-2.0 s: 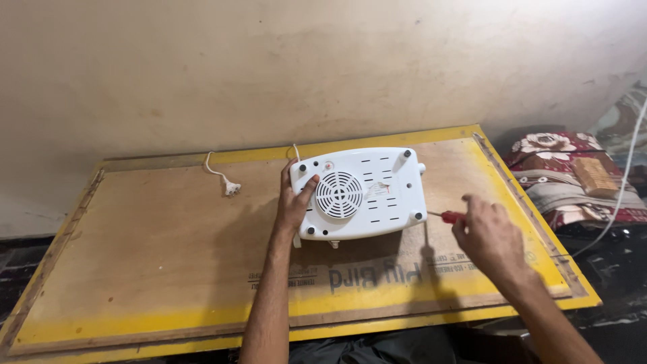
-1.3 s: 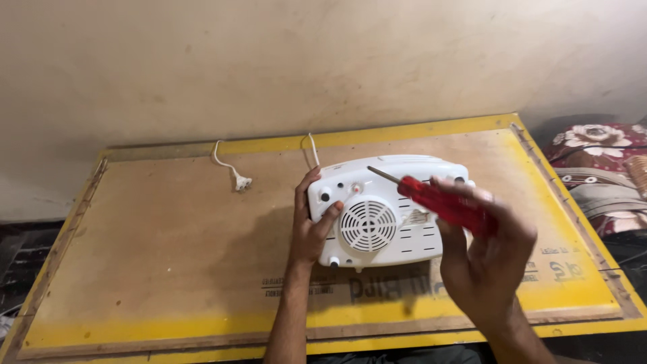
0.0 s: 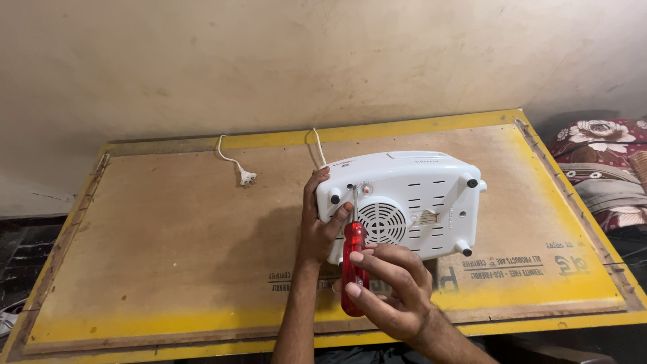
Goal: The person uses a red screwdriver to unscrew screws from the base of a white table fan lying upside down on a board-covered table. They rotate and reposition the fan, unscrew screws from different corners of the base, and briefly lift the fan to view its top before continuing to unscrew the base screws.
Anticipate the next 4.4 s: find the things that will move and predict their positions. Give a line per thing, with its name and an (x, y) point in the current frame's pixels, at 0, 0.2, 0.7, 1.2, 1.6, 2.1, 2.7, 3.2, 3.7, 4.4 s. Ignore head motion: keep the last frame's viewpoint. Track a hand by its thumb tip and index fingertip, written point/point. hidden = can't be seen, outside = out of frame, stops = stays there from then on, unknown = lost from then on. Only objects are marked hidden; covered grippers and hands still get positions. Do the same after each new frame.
red-handled screwdriver: (354, 248) (354, 245) (354, 236) (361, 191) (358, 191) (354, 192) (353, 199) (353, 194) (352, 189) (348, 187)
left hand: (350, 207)/(327, 175) (350, 208)/(327, 175) (350, 207)/(328, 175) (349, 198)/(328, 167) (346, 191)/(327, 162) (344, 194)/(326, 163) (341, 191)/(326, 163) (343, 193)/(327, 162) (343, 188)/(335, 147) (341, 178)/(336, 157)
right hand: (347, 289)/(351, 284) (346, 286)/(351, 282) (357, 263)/(350, 255) (383, 216)/(362, 195) (374, 214)/(349, 187) (346, 208)/(345, 195) (361, 223)/(333, 203) (367, 232)/(330, 187) (361, 223)/(343, 183) (352, 210)/(329, 171)

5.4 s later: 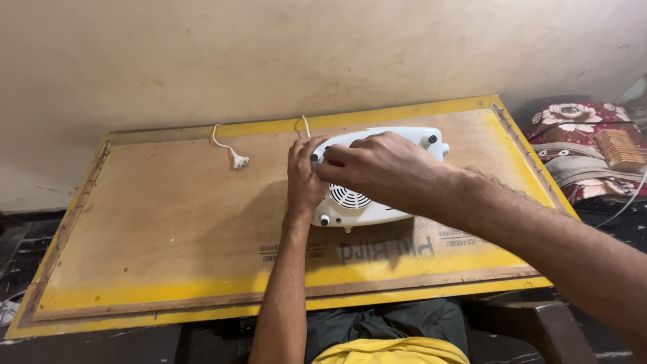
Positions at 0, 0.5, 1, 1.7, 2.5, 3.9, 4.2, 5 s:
red-handled screwdriver: (336, 163) (335, 158) (335, 153) (332, 161) hidden (392, 253) (368, 256) (344, 248)
left hand: (331, 160)/(327, 137) (332, 154)/(325, 137) (331, 151)/(326, 135) (330, 151)/(327, 135) (333, 154)/(327, 135) (340, 151)/(326, 138) stops
right hand: (353, 179)/(330, 167) (339, 171)/(311, 151) (348, 172)/(315, 138) (354, 178)/(302, 158) (347, 181)/(313, 157) (395, 273)/(412, 254) (366, 274)/(377, 257) (335, 278)/(339, 253)

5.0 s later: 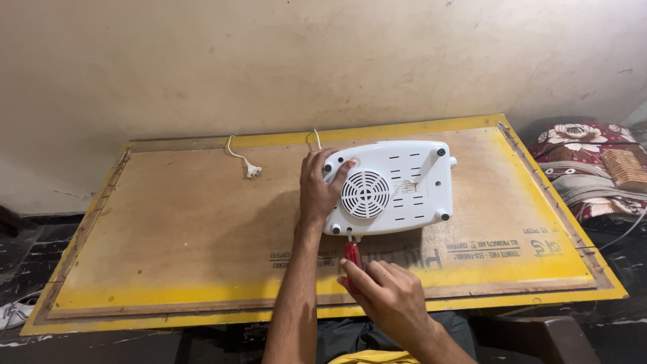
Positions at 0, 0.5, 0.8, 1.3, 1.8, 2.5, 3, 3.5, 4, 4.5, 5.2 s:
white fan/appliance motor base: (386, 188) (385, 188) (386, 188) (386, 189) (386, 188) (383, 188) (381, 189) (380, 189) (379, 190) (376, 194) (379, 204)
red-handled screwdriver: (352, 258) (361, 255) (356, 258) (351, 260) (353, 251) (514, 215) (482, 223) (472, 229) (482, 252) stops
left hand: (350, 163)/(337, 151) (349, 163)/(336, 152) (348, 162)/(336, 151) (349, 164)/(337, 153) (346, 162)/(334, 152) (342, 160)/(333, 153) (336, 160)/(332, 154) (335, 160)/(331, 153) (332, 163)/(329, 154) (323, 170)/(302, 147) (305, 173)/(332, 176)
right hand: (342, 287)/(347, 263) (352, 267)/(373, 245) (346, 283)/(345, 273) (333, 278)/(349, 269) (346, 292)/(329, 269) (506, 238)/(522, 239) (479, 236)/(488, 225) (465, 248)/(473, 234) (461, 152)/(442, 164) (446, 153)/(427, 167) (454, 181)/(431, 185)

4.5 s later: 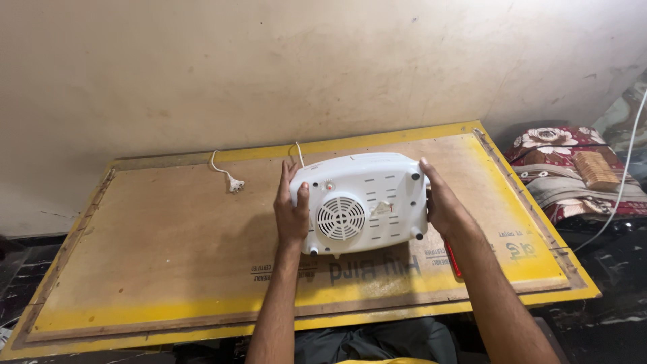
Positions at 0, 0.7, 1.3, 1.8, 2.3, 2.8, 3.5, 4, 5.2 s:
white fan/appliance motor base: (359, 203) (364, 213) (367, 203) (368, 213) (369, 220) (366, 215) stops
left hand: (305, 182)/(284, 159) (288, 185)/(317, 187) (297, 175)/(291, 171) (307, 202)/(284, 183) (307, 233)/(293, 203) (290, 214)/(287, 196) (290, 216)/(286, 210) (293, 219)/(290, 204) (311, 189)/(301, 176)
right hand: (425, 160)/(410, 175) (436, 187)/(414, 192) (434, 188)/(426, 163) (441, 189)/(426, 187) (454, 209)/(435, 202) (436, 203)/(428, 203) (444, 199)/(434, 199) (435, 221)/(438, 201) (407, 290)/(411, 282)

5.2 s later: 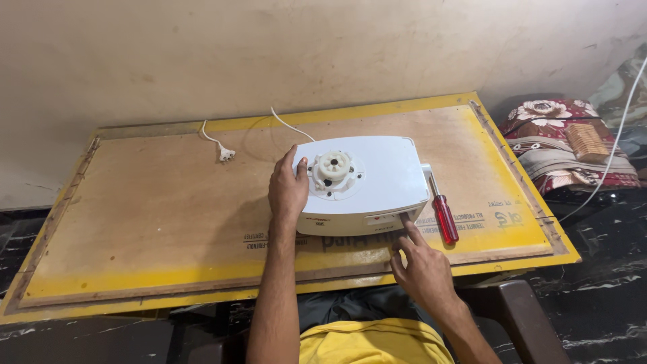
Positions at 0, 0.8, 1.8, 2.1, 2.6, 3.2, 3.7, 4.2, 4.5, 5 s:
right hand: (398, 259)/(401, 251) (383, 284)/(385, 247) (390, 269)/(392, 249) (392, 260)/(397, 221) (389, 257)/(395, 214) (381, 263)/(393, 218) (380, 266)/(385, 219) (373, 267)/(386, 219) (379, 261)/(382, 226) (378, 270)/(388, 225)

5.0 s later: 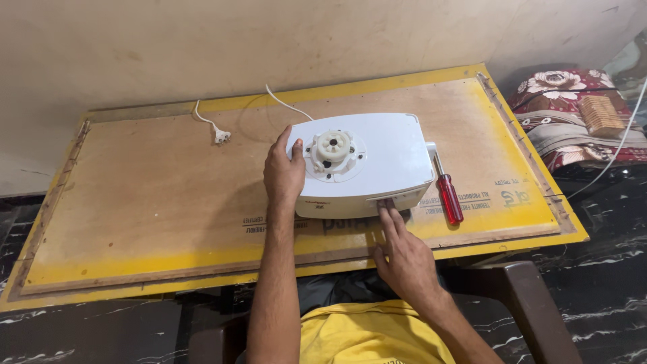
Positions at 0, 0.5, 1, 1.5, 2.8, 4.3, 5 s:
right hand: (379, 250)/(389, 205) (381, 250)/(383, 206) (391, 247)/(394, 218) (390, 250)/(391, 222) (391, 244)/(394, 214) (351, 167)/(358, 133) (339, 166)/(340, 110)

